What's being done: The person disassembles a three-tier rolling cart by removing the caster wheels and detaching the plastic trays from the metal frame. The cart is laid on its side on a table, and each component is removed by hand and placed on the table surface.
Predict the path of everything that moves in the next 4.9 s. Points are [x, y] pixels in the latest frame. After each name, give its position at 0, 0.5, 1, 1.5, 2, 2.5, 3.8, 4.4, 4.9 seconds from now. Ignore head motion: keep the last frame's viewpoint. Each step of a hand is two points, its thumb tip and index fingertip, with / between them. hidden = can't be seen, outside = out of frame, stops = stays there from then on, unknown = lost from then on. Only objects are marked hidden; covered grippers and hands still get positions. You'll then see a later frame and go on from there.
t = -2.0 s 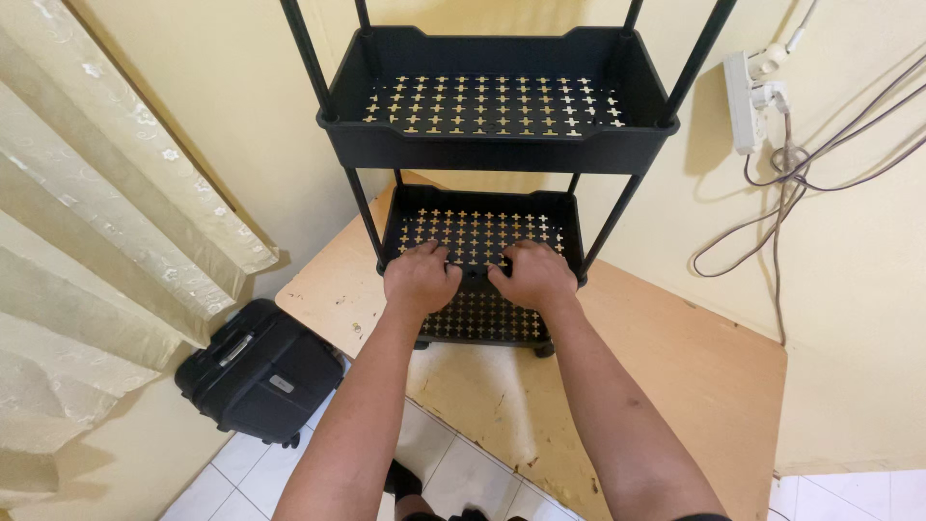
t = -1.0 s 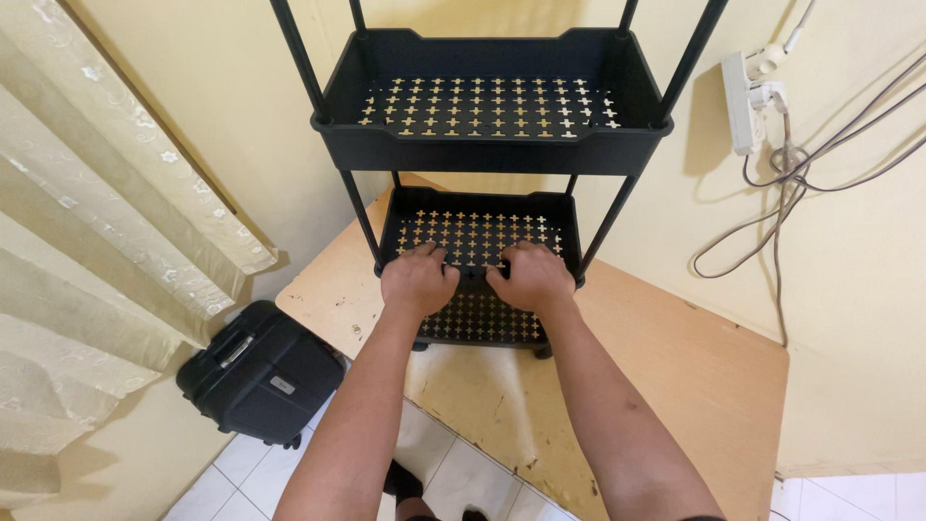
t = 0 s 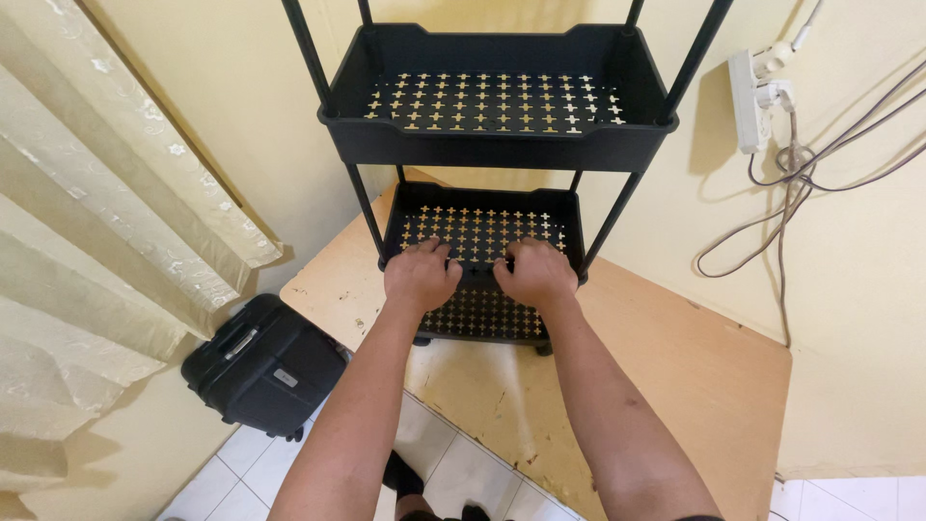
black tiered rolling cart: [485, 214] [484, 211] [486, 216] [482, 216] [487, 217] [487, 216] [458, 214] stops
left hand: [452, 261]/[443, 247] [454, 253]/[445, 245] [460, 253]/[446, 255] [437, 275]/[440, 264] [416, 284]/[380, 235] [417, 275]/[383, 221] [463, 304]/[427, 268] [440, 279]/[418, 255] [423, 256]/[414, 227]
right hand: [499, 263]/[512, 262] [500, 261]/[512, 264] [506, 257]/[516, 267] [506, 295]/[504, 285] [581, 299]/[599, 281] [557, 310]/[580, 292] [571, 243]/[569, 231] [567, 260]/[561, 246] [552, 273]/[546, 264]

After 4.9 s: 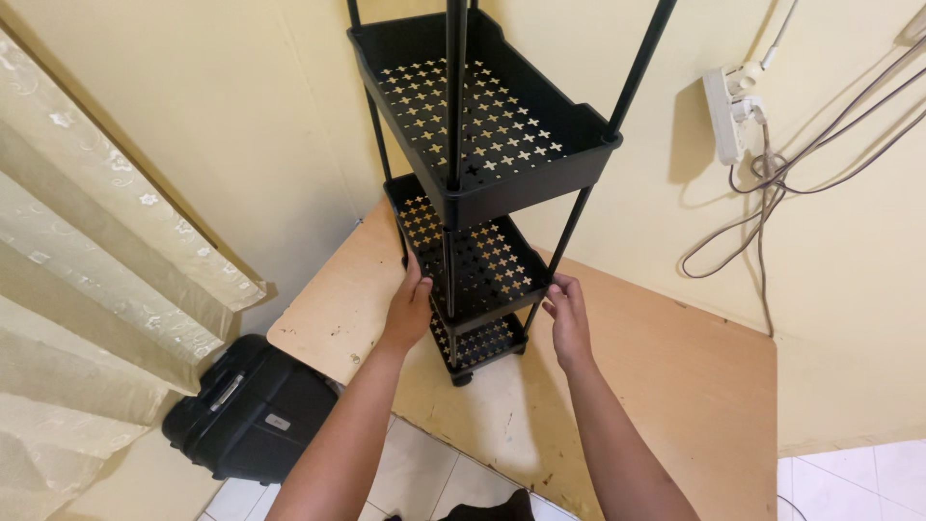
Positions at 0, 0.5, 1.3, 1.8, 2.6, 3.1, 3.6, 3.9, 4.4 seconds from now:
left hand: [426, 280]/[413, 251] [405, 252]/[409, 229] [386, 282]/[413, 269] [417, 340]/[415, 320] [424, 330]/[417, 305] [407, 310]/[400, 292] [430, 293]/[397, 269] [420, 295]/[402, 265] [405, 280]/[397, 255]
right hand: [556, 287]/[547, 278] [528, 297]/[520, 289] [532, 313]/[520, 291] [522, 283]/[520, 269] [495, 300]/[510, 283] [475, 306]/[501, 294] [506, 268]/[527, 254] [495, 275]/[535, 266] [518, 273]/[561, 270]

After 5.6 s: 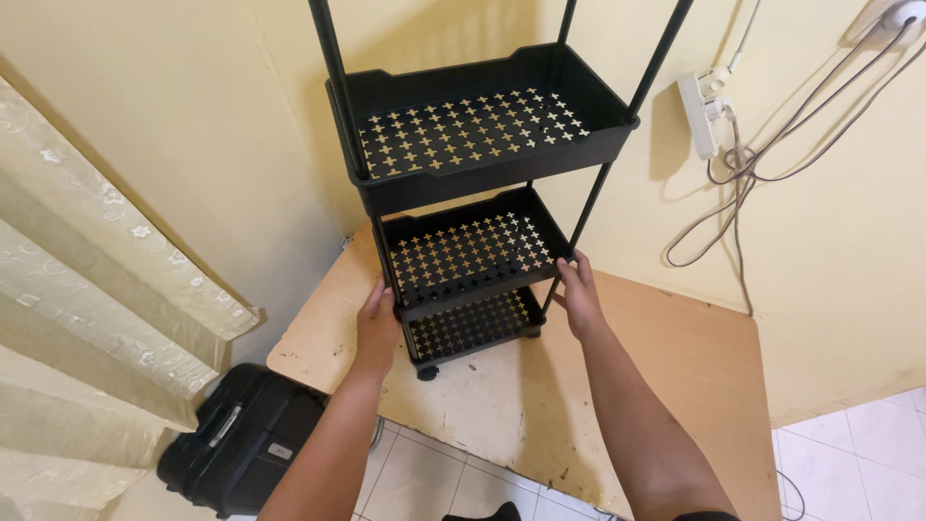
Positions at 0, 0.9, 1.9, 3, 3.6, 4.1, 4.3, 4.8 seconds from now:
black tiered rolling cart: [472, 232] [464, 217] [430, 291] [446, 354] stops
left hand: [388, 289]/[392, 269] [386, 306]/[396, 286] [451, 407]/[465, 395] [464, 434]/[481, 428] [461, 439]/[472, 444] [438, 424]/[440, 427] [392, 414]/[393, 414] [353, 393]/[333, 402]
right hand: [563, 261]/[567, 250] [572, 245]/[576, 234] [536, 252]/[542, 246] [508, 292]/[517, 287] [520, 298]/[520, 278] [623, 340]/[618, 331] [645, 390]/[641, 379] [680, 433]/[697, 424]

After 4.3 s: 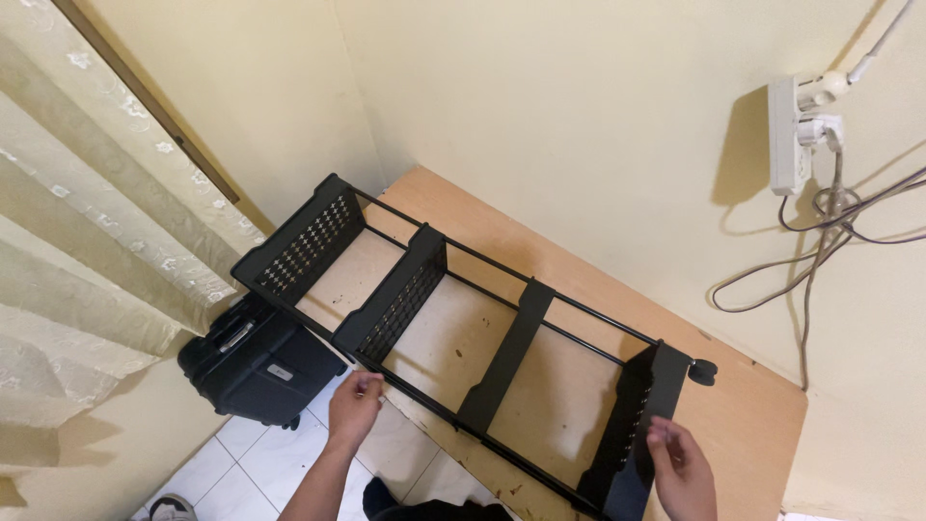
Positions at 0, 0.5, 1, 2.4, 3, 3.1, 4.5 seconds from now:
black tiered rolling cart: [451, 330] [451, 330] [455, 325] [398, 322] [394, 284] [393, 282] [413, 316]
left hand: [377, 380]/[379, 380] [344, 350]/[329, 351] [341, 335]/[342, 340] [299, 256]/[267, 258] [330, 245]/[276, 225] [332, 246]/[277, 227] [440, 325]/[421, 306]
right hand: [653, 433]/[653, 419] [681, 492]/[706, 487] [650, 490]/[682, 485] [650, 318]/[666, 307] [626, 283]/[665, 274] [623, 279]/[663, 268] [627, 293]/[651, 265]

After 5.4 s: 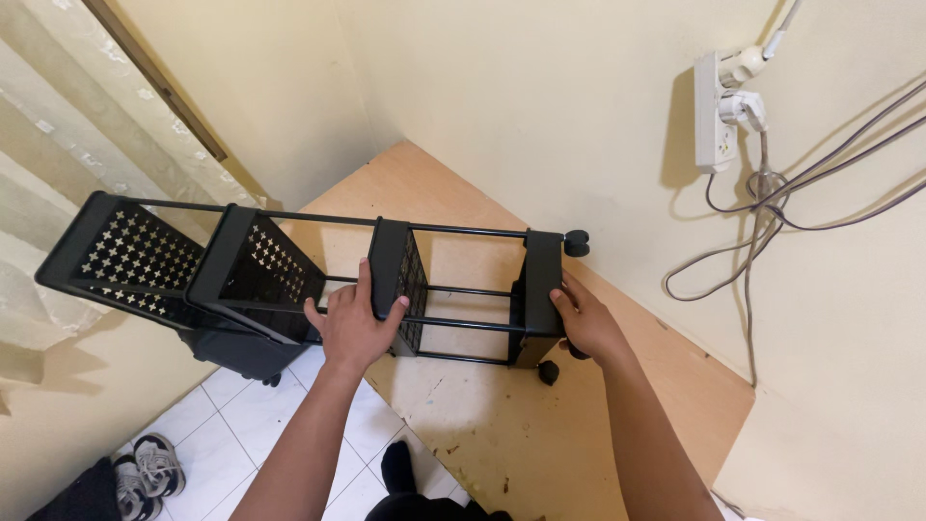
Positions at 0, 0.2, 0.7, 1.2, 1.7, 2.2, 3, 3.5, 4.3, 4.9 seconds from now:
black tiered rolling cart: [342, 287] [344, 285] [344, 291] [345, 295] [351, 292] [360, 295] [374, 292] [373, 295] [362, 304] [345, 336]
black caster wheel: [577, 350] [577, 350] hidden hidden hidden [585, 381] stops
left hand: [402, 303]/[361, 262] [402, 297]/[360, 256] [403, 304]/[365, 264] [401, 318]/[364, 271] [406, 310]/[369, 265] [540, 360]/[540, 309] [551, 355]/[562, 311] stops
right hand: [553, 290]/[558, 269] [555, 294]/[559, 271] [558, 292]/[563, 269] [562, 312]/[564, 287] [559, 353]/[570, 311] [561, 394]/[577, 331] [564, 388]/[574, 330] [565, 390]/[573, 329] [569, 391]/[571, 329] [574, 386]/[572, 327]

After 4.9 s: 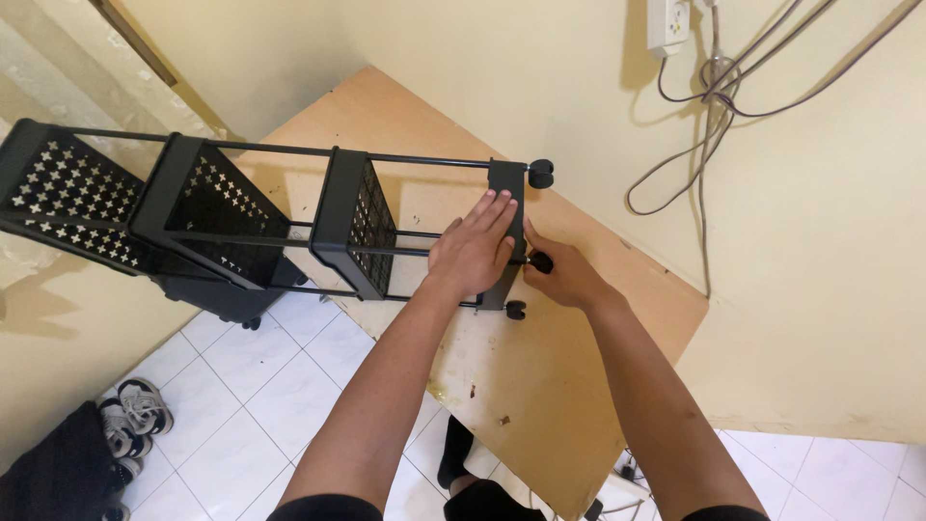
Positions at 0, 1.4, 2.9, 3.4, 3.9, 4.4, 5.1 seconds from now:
black tiered rolling cart: [297, 221] [313, 206] [298, 213] [306, 217] [299, 219] [300, 229] [302, 243]
black caster wheel: [540, 262] [547, 274] [563, 344] [574, 344] [574, 344] [574, 344] hidden
left hand: [507, 239]/[511, 201] [514, 232]/[516, 193] [506, 238]/[509, 200] [513, 233]/[516, 202] [362, 283]/[342, 282] [328, 275]/[338, 269] [343, 251]/[344, 248]
right hand: [529, 273]/[527, 217] [527, 288]/[528, 229] [563, 346]/[571, 326] [489, 288]/[528, 243] [485, 284]/[510, 258] [491, 296]/[502, 279] [521, 296]/[530, 276]

